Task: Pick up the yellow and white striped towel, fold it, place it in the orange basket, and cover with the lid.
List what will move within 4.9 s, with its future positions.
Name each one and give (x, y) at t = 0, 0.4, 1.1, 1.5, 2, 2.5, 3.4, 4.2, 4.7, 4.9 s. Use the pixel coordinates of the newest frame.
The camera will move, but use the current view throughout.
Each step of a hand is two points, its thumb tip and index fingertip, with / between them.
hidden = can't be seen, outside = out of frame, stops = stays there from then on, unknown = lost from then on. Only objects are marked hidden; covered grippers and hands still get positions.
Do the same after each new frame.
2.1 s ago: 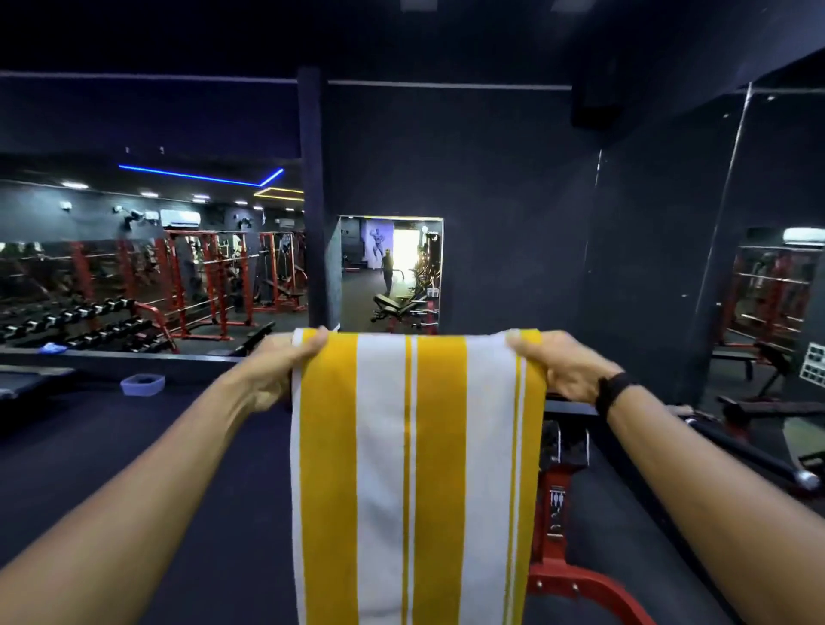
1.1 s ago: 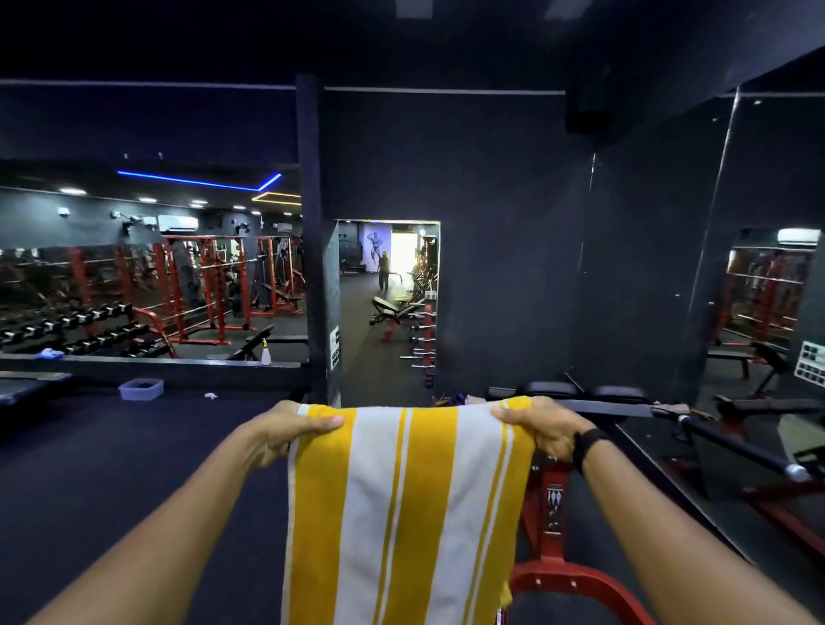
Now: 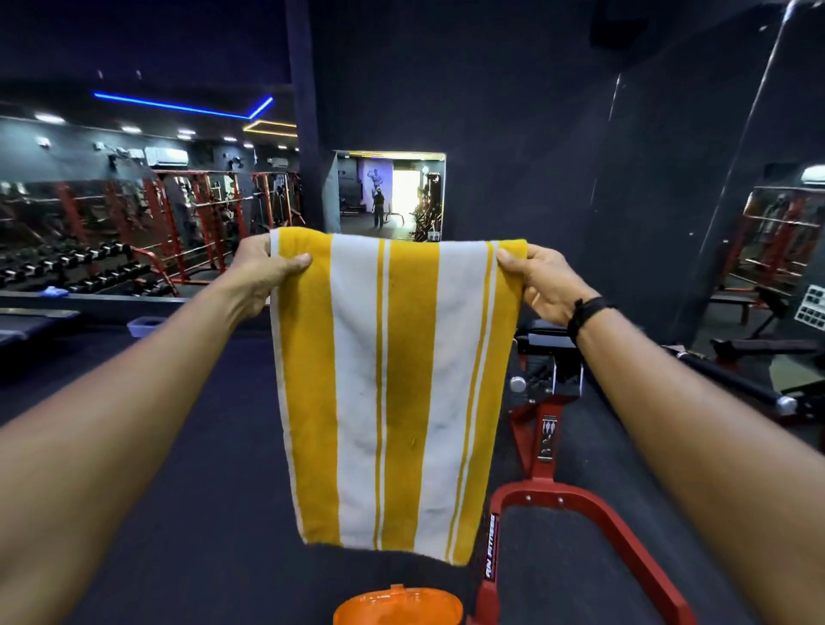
yellow and white striped towel: (393, 393) (385, 371) (403, 425) (376, 388) (380, 420) (399, 359) (419, 400) (420, 396) (425, 312) (428, 305)
left hand: (313, 258)/(309, 249) (306, 245)/(296, 238) (330, 257)/(302, 242) (318, 337)/(308, 342) (316, 335)/(309, 328) (325, 312)/(291, 283) (366, 321)/(352, 327) (384, 307)/(398, 301) (325, 300)/(334, 295) (325, 318)/(327, 307)
right hand: (496, 255)/(488, 255) (491, 248)/(491, 246) (509, 275)/(530, 262) (454, 337)/(453, 340) (461, 341)/(456, 331) (477, 326)/(501, 298) (448, 314)/(472, 315) (456, 382)/(449, 335) (499, 304)/(484, 304) (490, 271)/(497, 259)

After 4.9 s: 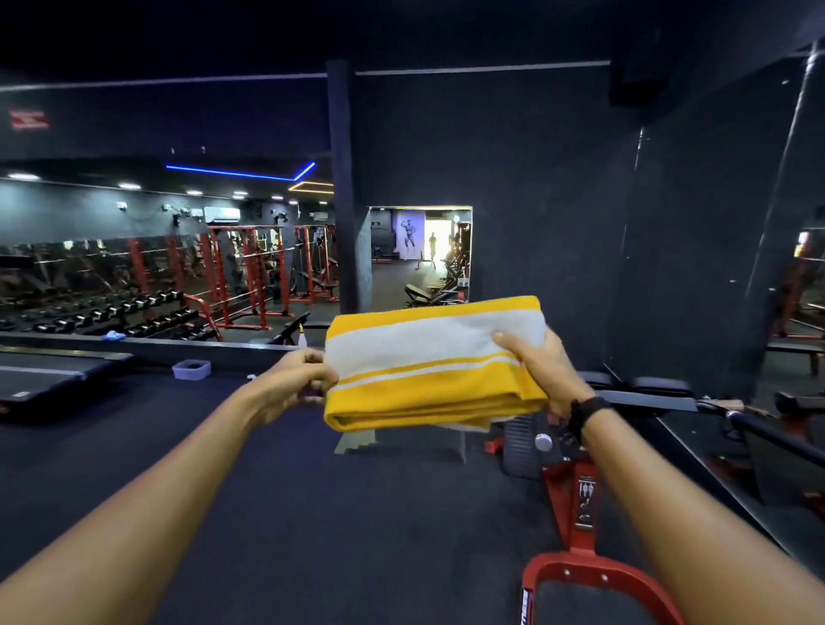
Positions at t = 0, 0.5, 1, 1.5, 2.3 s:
yellow and white striped towel: (434, 365) (491, 418) (521, 558) outside outside
left hand: (335, 376)/(339, 365) (375, 390)/(369, 359) (362, 531)/(359, 506) outside/(358, 608) outside
right hand: (494, 332)/(503, 319) (480, 361)/(501, 344) (500, 513)/(525, 492) outside outside

